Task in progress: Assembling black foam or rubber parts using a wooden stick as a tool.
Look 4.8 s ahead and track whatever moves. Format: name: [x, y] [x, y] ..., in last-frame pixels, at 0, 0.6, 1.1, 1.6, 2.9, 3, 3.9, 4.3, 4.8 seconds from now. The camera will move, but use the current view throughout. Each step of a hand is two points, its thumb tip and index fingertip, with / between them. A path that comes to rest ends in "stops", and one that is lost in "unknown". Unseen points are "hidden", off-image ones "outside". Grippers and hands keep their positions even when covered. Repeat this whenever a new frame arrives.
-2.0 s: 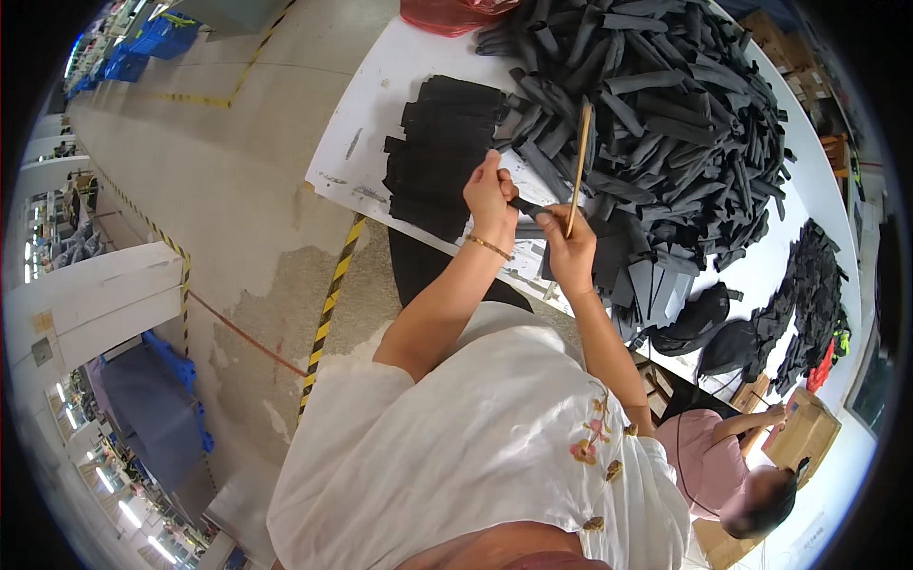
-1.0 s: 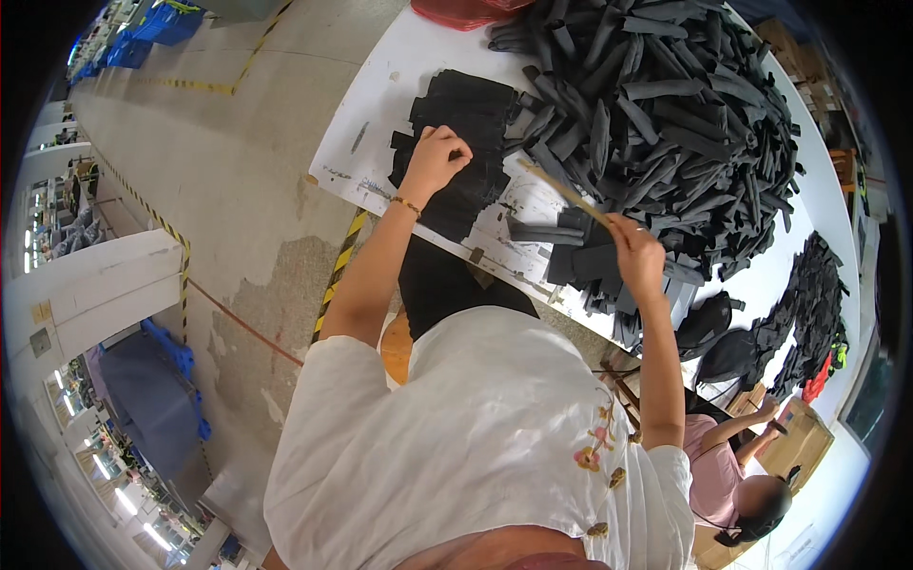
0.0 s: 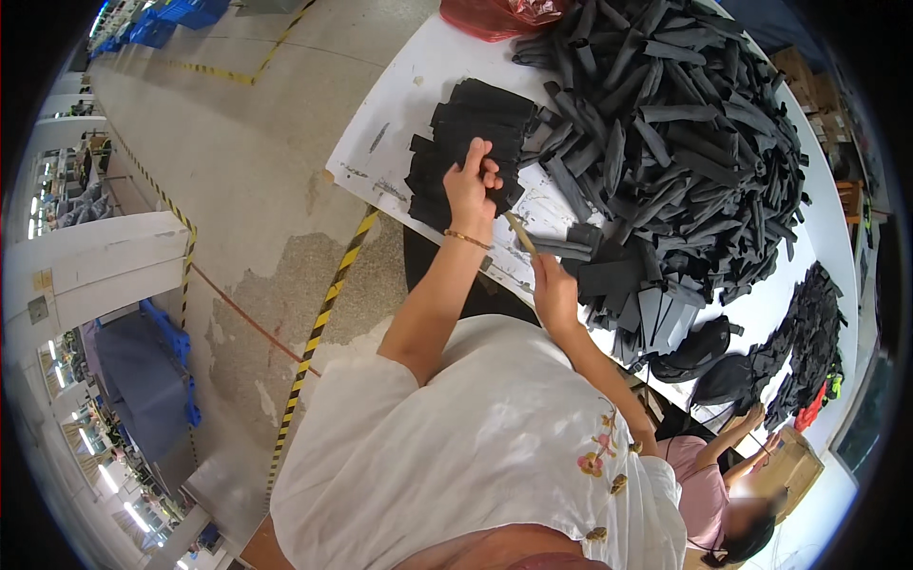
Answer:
wooden stick: [516, 228] [570, 158] [578, 154] [794, 234] [536, 180] [507, 189] [539, 216] [540, 242] [539, 248]
black fabric sleeve: [488, 182] [538, 212] [557, 237] [696, 219] hidden hidden hidden hidden hidden
black fabric sleeve: hidden hidden hidden hidden [539, 182] [510, 190] [531, 175] [521, 175] [520, 175]
left hand: [479, 141]/[487, 150] [493, 158]/[508, 170] [576, 219]/[577, 228] [573, 268]/[563, 283] [513, 154]/[481, 110] [499, 175]/[509, 158] [542, 158]/[548, 167] [518, 145]/[525, 167] [511, 149]/[527, 157]
right hand: [536, 262]/[540, 263] [557, 225]/[562, 228] [579, 218]/[578, 220] [752, 224]/[740, 229] [559, 225]/[560, 234] [538, 234]/[538, 237] [544, 250]/[544, 250] [555, 298]/[561, 301] [558, 313]/[558, 315]

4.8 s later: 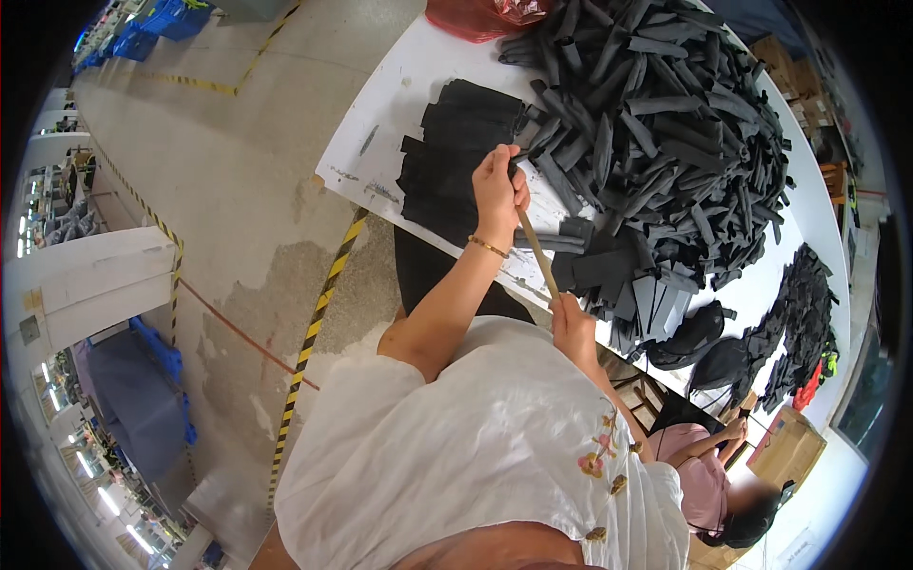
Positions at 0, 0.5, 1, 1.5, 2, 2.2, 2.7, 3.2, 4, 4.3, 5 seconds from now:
wooden stick: [534, 242] [580, 172] [604, 158] [641, 163] [632, 153] [653, 149] [800, 202] [549, 219] [508, 203] [534, 258] [609, 157]
black fabric sleeve: [512, 171] [544, 212] [543, 202] [518, 194] [561, 202] [574, 216] [730, 193] hidden hidden hidden hidden
black fabric sleeve: hidden hidden hidden hidden hidden hidden hidden [474, 166] [500, 191] [504, 195] [583, 208]
left hand: [502, 145]/[518, 153] [484, 161]/[504, 169] [488, 164]/[502, 171] [467, 156]/[475, 164] [526, 151]/[543, 155] [570, 225]/[572, 238] [525, 206]/[522, 200] [481, 174]/[484, 170] [496, 164]/[502, 171] [495, 154]/[499, 171] [581, 201]/[577, 211]
right hand: [556, 305]/[555, 307] [551, 236]/[563, 220] [572, 211]/[569, 209] [594, 227]/[604, 205] [594, 199]/[584, 205] [610, 189]/[602, 193] [771, 197]/[770, 203] [589, 256]/[588, 243] [531, 244]/[533, 246] [557, 310]/[562, 309] [591, 207]/[589, 209]

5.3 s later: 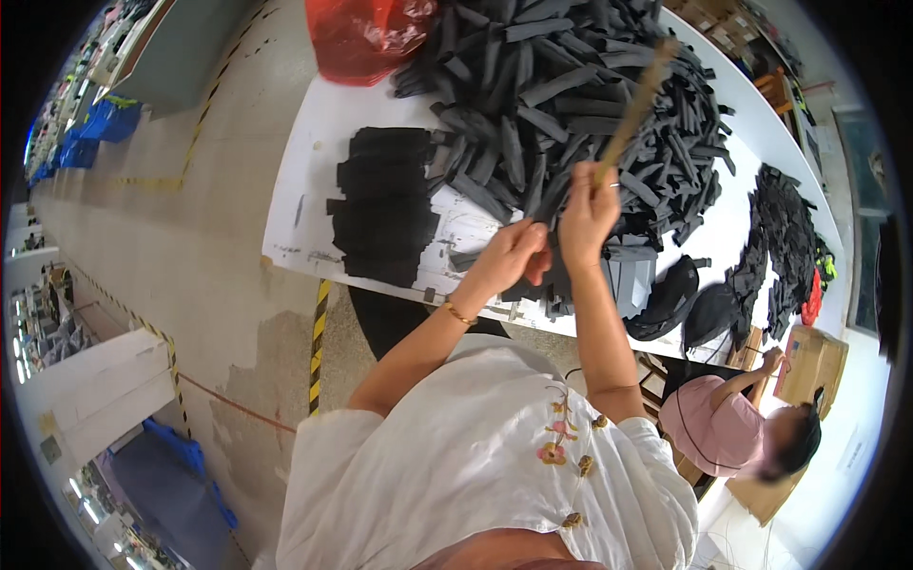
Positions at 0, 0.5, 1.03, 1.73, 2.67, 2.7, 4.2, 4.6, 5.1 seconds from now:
wooden stick: [633, 114] [552, 172] [485, 223] [429, 218] [499, 277] [500, 277] [728, 117] [492, 231] [480, 229]
black fabric sleeve: hidden hidden [401, 204] [430, 222] [465, 220] [465, 220] [685, 118] hidden hidden
left hand: [541, 226]/[541, 250] [417, 213]/[407, 201] [410, 209]/[410, 206] [421, 210]/[434, 211] [381, 209]/[405, 218] [397, 213]/[421, 225] [416, 202]/[413, 197] [408, 208]/[405, 201] [406, 206]/[405, 200]
right hand: [580, 168]/[576, 175] [696, 112]/[707, 109] [537, 240]/[534, 234] [463, 254]/[464, 251] [544, 318]/[544, 319] [544, 317]/[545, 318] [720, 157]/[727, 147] [542, 259]/[540, 248] [532, 260]/[529, 249]

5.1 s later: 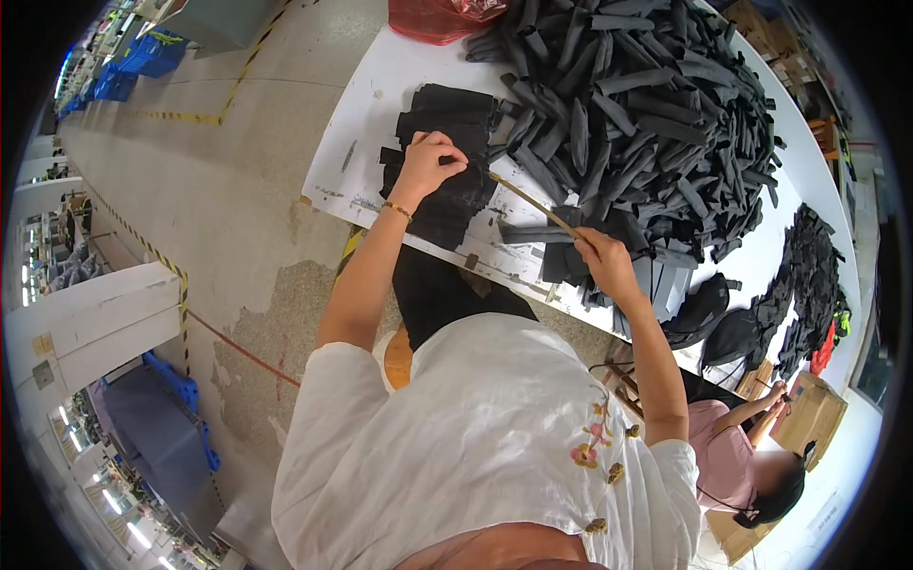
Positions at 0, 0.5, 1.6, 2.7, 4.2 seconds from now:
wooden stick: [535, 204] [528, 205] [509, 167] [553, 231] [598, 167]
black fabric sleeve: [456, 161] [489, 181] [507, 171] [506, 193] hidden
left hand: [461, 168]/[461, 162] [527, 195]/[529, 177] [521, 179]/[526, 181] [465, 129]/[474, 136] [460, 184]/[461, 179]
right hand: [581, 244]/[580, 233] [541, 225]/[538, 210] [527, 226]/[530, 219] [550, 263]/[569, 240] [634, 213]/[636, 208]

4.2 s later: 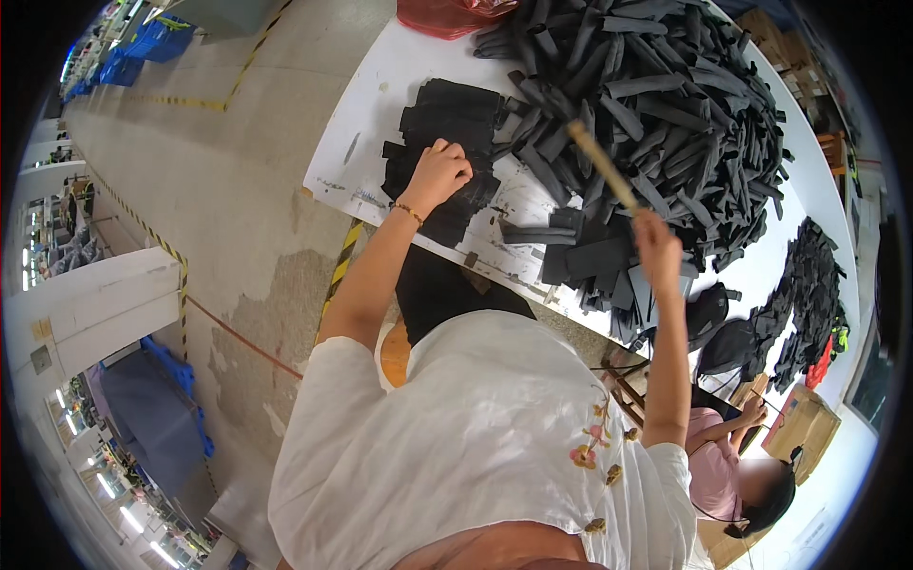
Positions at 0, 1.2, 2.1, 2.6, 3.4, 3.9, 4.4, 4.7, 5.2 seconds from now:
wooden stick: [606, 171] [494, 190] [581, 157] [794, 209] [549, 212] [503, 194] [494, 203] [532, 243] [520, 206]
black fabric sleeve: [459, 174] [491, 191] [533, 210] [681, 189] hidden hidden hidden hidden hidden
black fabric sleeve: hidden hidden hidden hidden [458, 179] [499, 193] [485, 194] [378, 115] [450, 140]
left hand: [465, 179]/[467, 175] [483, 164]/[494, 170] [497, 159]/[512, 170] [558, 255]/[553, 274] [462, 186]/[461, 179] [516, 202]/[519, 187] [471, 162]/[477, 167] [386, 101]/[392, 107] [438, 118]/[444, 125]
right hand: [640, 220]/[642, 215] [523, 233]/[528, 233] [553, 217]/[555, 215] [732, 190]/[720, 191] [601, 239]/[600, 228] [547, 225]/[543, 206] [518, 242]/[519, 240] [557, 290]/[557, 288] [557, 258]/[559, 254]

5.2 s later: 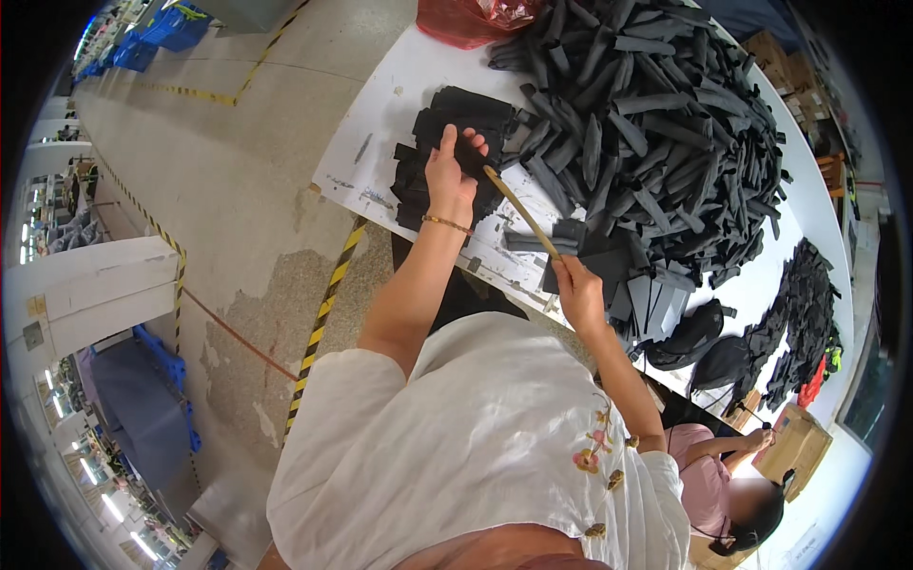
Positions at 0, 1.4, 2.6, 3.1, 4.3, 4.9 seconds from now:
wooden stick: [524, 214] [526, 213] [594, 170] [570, 165] [543, 217] [492, 191]
black fabric sleeve: [459, 147] [512, 189] [534, 203] [548, 238] hidden hidden
black fabric sleeve: hidden hidden hidden hidden [467, 171] [501, 204]
left hand: [449, 125]/[454, 132] [504, 161]/[505, 168] [493, 154]/[497, 167] [564, 217]/[563, 220] [477, 177]/[480, 173] [496, 180]/[509, 186]
right hand: [558, 265]/[560, 262] [539, 242]/[543, 245] [548, 221]/[555, 214] [569, 218]/[569, 221] [588, 250]/[589, 242] [526, 238]/[529, 233]

